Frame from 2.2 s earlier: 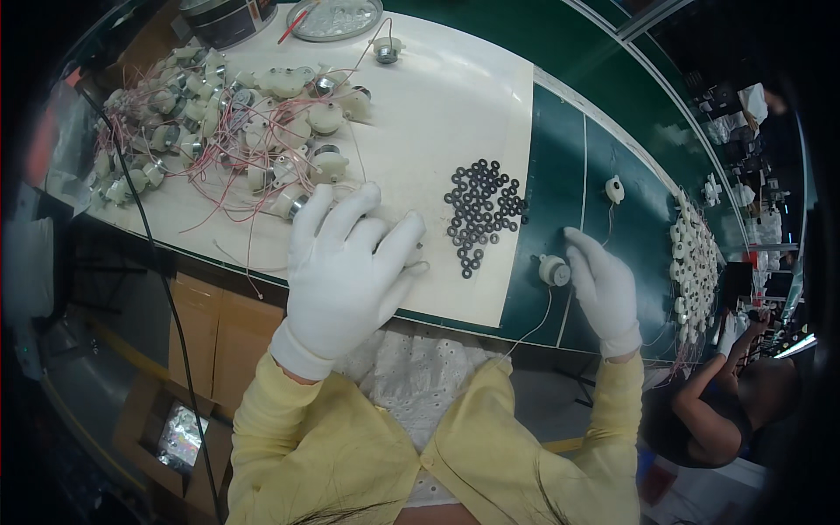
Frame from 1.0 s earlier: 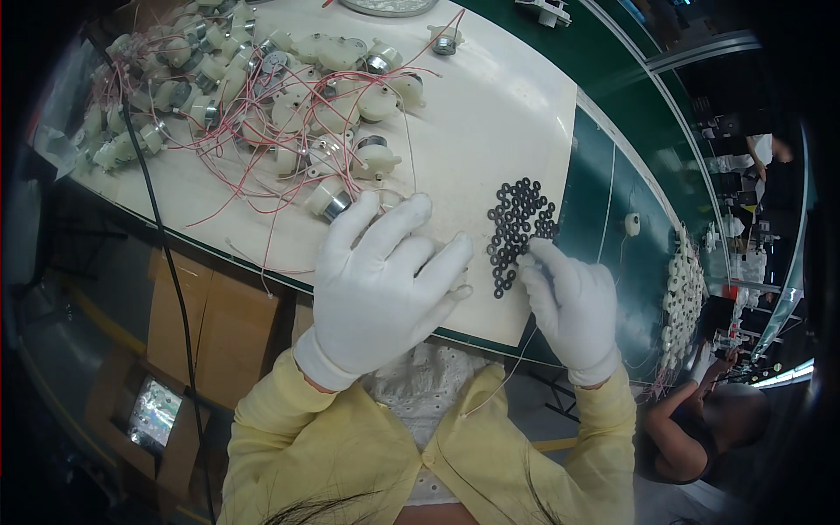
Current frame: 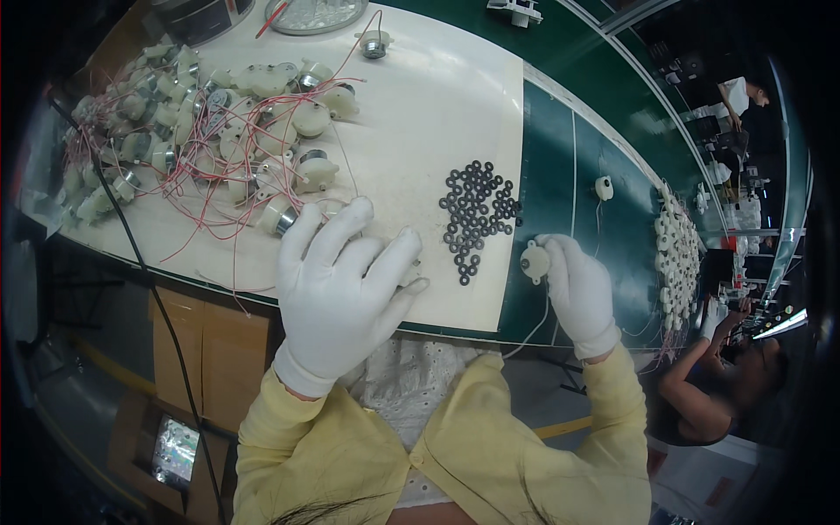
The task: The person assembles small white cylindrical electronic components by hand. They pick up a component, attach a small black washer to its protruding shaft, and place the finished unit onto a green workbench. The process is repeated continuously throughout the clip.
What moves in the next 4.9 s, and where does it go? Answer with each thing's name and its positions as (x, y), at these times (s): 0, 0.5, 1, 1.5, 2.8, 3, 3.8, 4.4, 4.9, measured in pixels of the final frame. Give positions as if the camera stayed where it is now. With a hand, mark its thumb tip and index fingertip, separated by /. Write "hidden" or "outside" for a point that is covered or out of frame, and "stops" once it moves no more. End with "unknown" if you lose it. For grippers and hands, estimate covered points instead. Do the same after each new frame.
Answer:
white geared motor with red wires: (535, 261) (544, 271) (606, 205) stops
white geared motor with red wires: hidden hidden (454, 313) (646, 318) (552, 244) (539, 235) (535, 256) (564, 236) (577, 225)
white geared motor with red wires: (374, 45) (374, 45) (374, 45) (374, 45) (412, 291) (402, 278) (398, 278) (394, 275) (386, 278)
left hand: (406, 283)/(407, 241) (397, 284)/(400, 237) (464, 329)/(432, 250) (452, 176)/(474, 91) (420, 305)/(409, 265) (406, 288)/(397, 250) (404, 289)/(392, 250) (397, 288)/(394, 248) (388, 289)/(387, 256)
right hand: (540, 257)/(539, 246) (541, 273)/(548, 251) (439, 339)/(477, 268) (660, 331)/(625, 242) (555, 247)/(545, 214) (540, 244)/(538, 211) (542, 261)/(538, 243) (570, 231)/(564, 213) (573, 228)/(573, 201)

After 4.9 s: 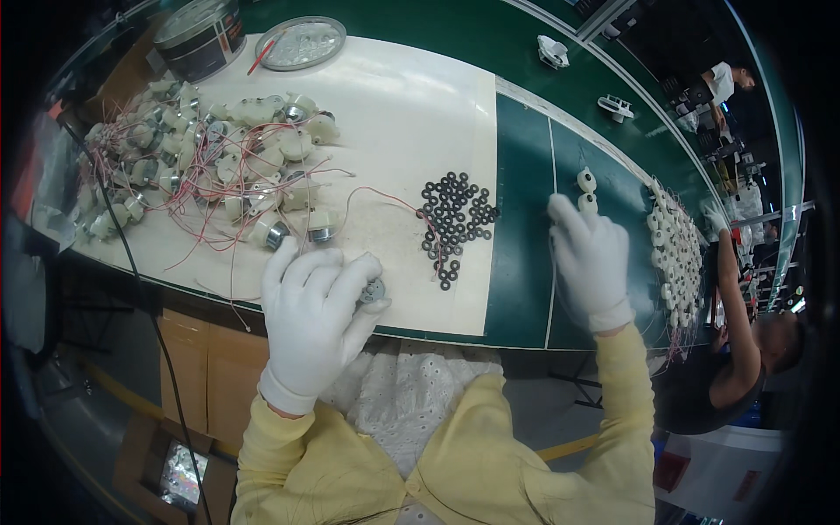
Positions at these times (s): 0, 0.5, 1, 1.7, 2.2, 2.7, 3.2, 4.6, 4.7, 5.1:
white geared motor with red wires: (558, 226) (572, 193) stops
white geared motor with red wires: (371, 290) (469, 297) (579, 302) (521, 286) (588, 315) (542, 333) (557, 295) (567, 252) (555, 258) (570, 255)
white geared motor with red wires: (322, 224) (322, 224) (322, 224) (328, 236) (332, 243) (331, 245) stops
left hand: (374, 300)/(369, 267) (464, 360)/(455, 330) (378, 290)/(375, 248) (347, 239)/(337, 198) (343, 251)/(321, 208) (341, 253)/(321, 209) (342, 252)/(323, 213) stops
right hand: (558, 232)/(553, 204) (416, 402)/(437, 349) (594, 286)/(574, 269) (508, 294)/(510, 264) (585, 323)/(589, 272) (551, 329)/(534, 305) (552, 294)/(556, 275) (572, 252)/(565, 232) (560, 262)/(553, 246) (573, 252)/(571, 240)

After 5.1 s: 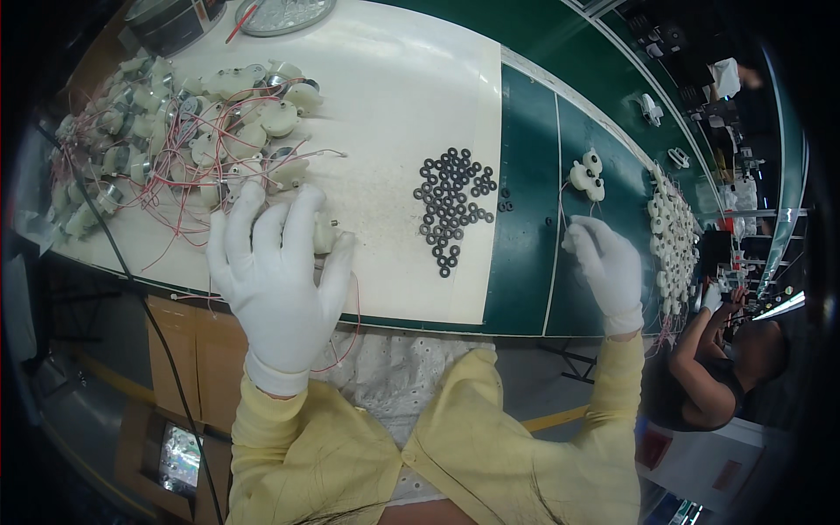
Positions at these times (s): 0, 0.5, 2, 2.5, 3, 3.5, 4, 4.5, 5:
white geared motor with red wires: (574, 240) (565, 223) (565, 256) (581, 206) (581, 204) (590, 206) stops
white geared motor with red wires: (323, 234) (324, 234) (323, 232) (322, 232) (322, 233) (341, 305) (503, 348) (594, 271) (549, 250)
left hand: (336, 239)/(317, 195) (333, 240)/(312, 192) (332, 236)/(314, 189) (334, 234)/(317, 192) (333, 238)/(315, 194) (374, 297)/(334, 251) (498, 374)/(484, 297) (260, 236)/(237, 189) (271, 236)/(244, 212)
right hand: (575, 237)/(574, 223) (564, 234)/(565, 207) (554, 267)/(570, 238) (589, 224)/(590, 214) (573, 213)/(594, 190) (535, 307)/(582, 255) (514, 349)/(456, 287) (615, 259)/(587, 233) (534, 253)/(537, 230)

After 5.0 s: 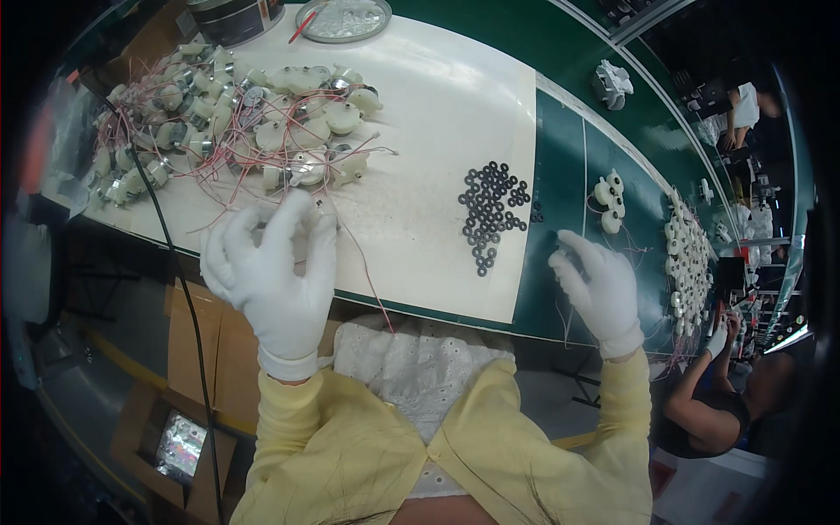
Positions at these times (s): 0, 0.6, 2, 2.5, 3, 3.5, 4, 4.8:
white geared motor with red wires: (572, 262) (563, 221) (560, 242) (563, 238) (563, 255) (579, 270) (581, 251) (596, 219)
white geared motor with red wires: (312, 210) hidden (365, 226) (367, 226) (367, 227) (367, 225) (367, 226) (474, 346)
left hand: (323, 224)/(303, 198) (365, 238)/(371, 196) (368, 241)/(359, 188) (368, 232)/(361, 182) (368, 237)/(359, 190) (356, 237)/(350, 189) (356, 234)/(350, 186) (478, 344)/(468, 293)
right hand: (559, 265)/(562, 244) (565, 225)/(560, 198) (558, 247)/(558, 227) (559, 243)/(556, 222) (561, 261)/(558, 235) (575, 312)/(573, 282) (577, 253)/(581, 229) (495, 299)/(424, 252)

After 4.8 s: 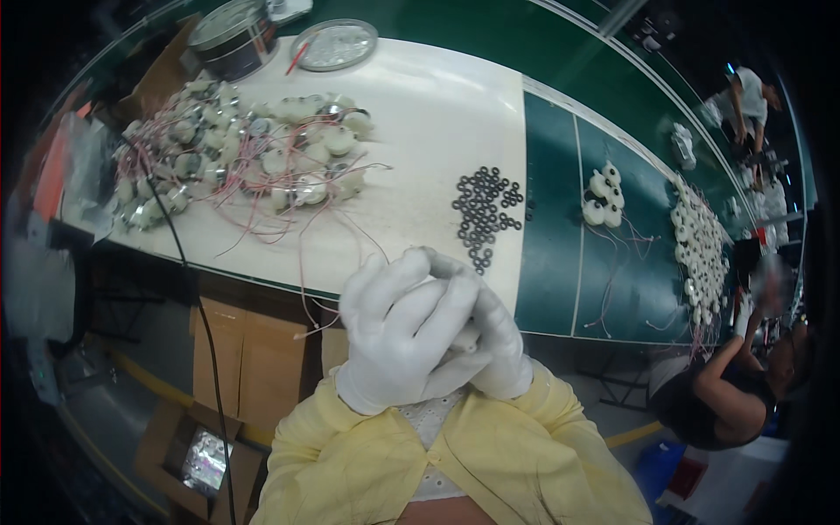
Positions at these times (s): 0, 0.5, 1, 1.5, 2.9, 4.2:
white geared motor with red wires: (462, 336) (565, 352) (561, 256) (559, 244) (551, 249) (597, 228)
white geared motor with red wires: (356, 122) (374, 135) (393, 149) (405, 189) (419, 205) (413, 224)
white geared motor with red wires: (339, 139) (372, 178) (403, 216) (432, 251) hidden (401, 262)
left hand: (476, 339)/(463, 291) (351, 109)/(340, 98) (410, 201)/(404, 168) (434, 260)/(421, 220) (435, 273)/(424, 234) (416, 264)/(404, 220)
right hand: (485, 293)/(420, 256) (580, 327)/(550, 299) (547, 263)/(554, 238) (560, 237)/(555, 225) (563, 255)/(552, 237) (601, 274)/(607, 235)

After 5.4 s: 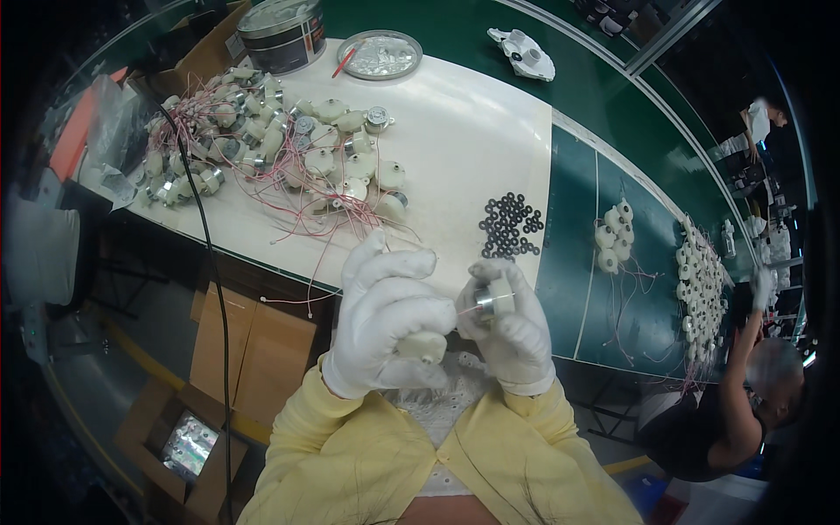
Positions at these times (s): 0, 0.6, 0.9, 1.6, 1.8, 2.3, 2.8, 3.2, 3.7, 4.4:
white geared motor with red wires: (492, 297) (622, 328) (664, 378) (570, 254) (565, 252) (557, 295) (576, 311) (595, 320) (619, 266) (630, 268)
white geared motor with red wires: (420, 348) (400, 308) (414, 289) (426, 292) (428, 292) (427, 295) (416, 295) (406, 293) (401, 301) (509, 378)
left hand: (453, 394)/(442, 320) (442, 314)/(413, 286) (444, 288)/(417, 258) (450, 295)/(422, 269) (451, 296)/(422, 272) (450, 300)/(422, 273) (438, 296)/(417, 268) (429, 296)/(411, 269) (430, 308)/(391, 259) (481, 345)/(480, 286)
right hand: (491, 326)/(465, 263) (674, 341)/(626, 243) (674, 373)/(664, 312) (571, 259)/(570, 234) (567, 257)/(566, 232) (553, 297)/(562, 281) (585, 304)/(587, 287) (590, 322)/(606, 300) (622, 293)/(633, 269) (492, 415)/(511, 367)

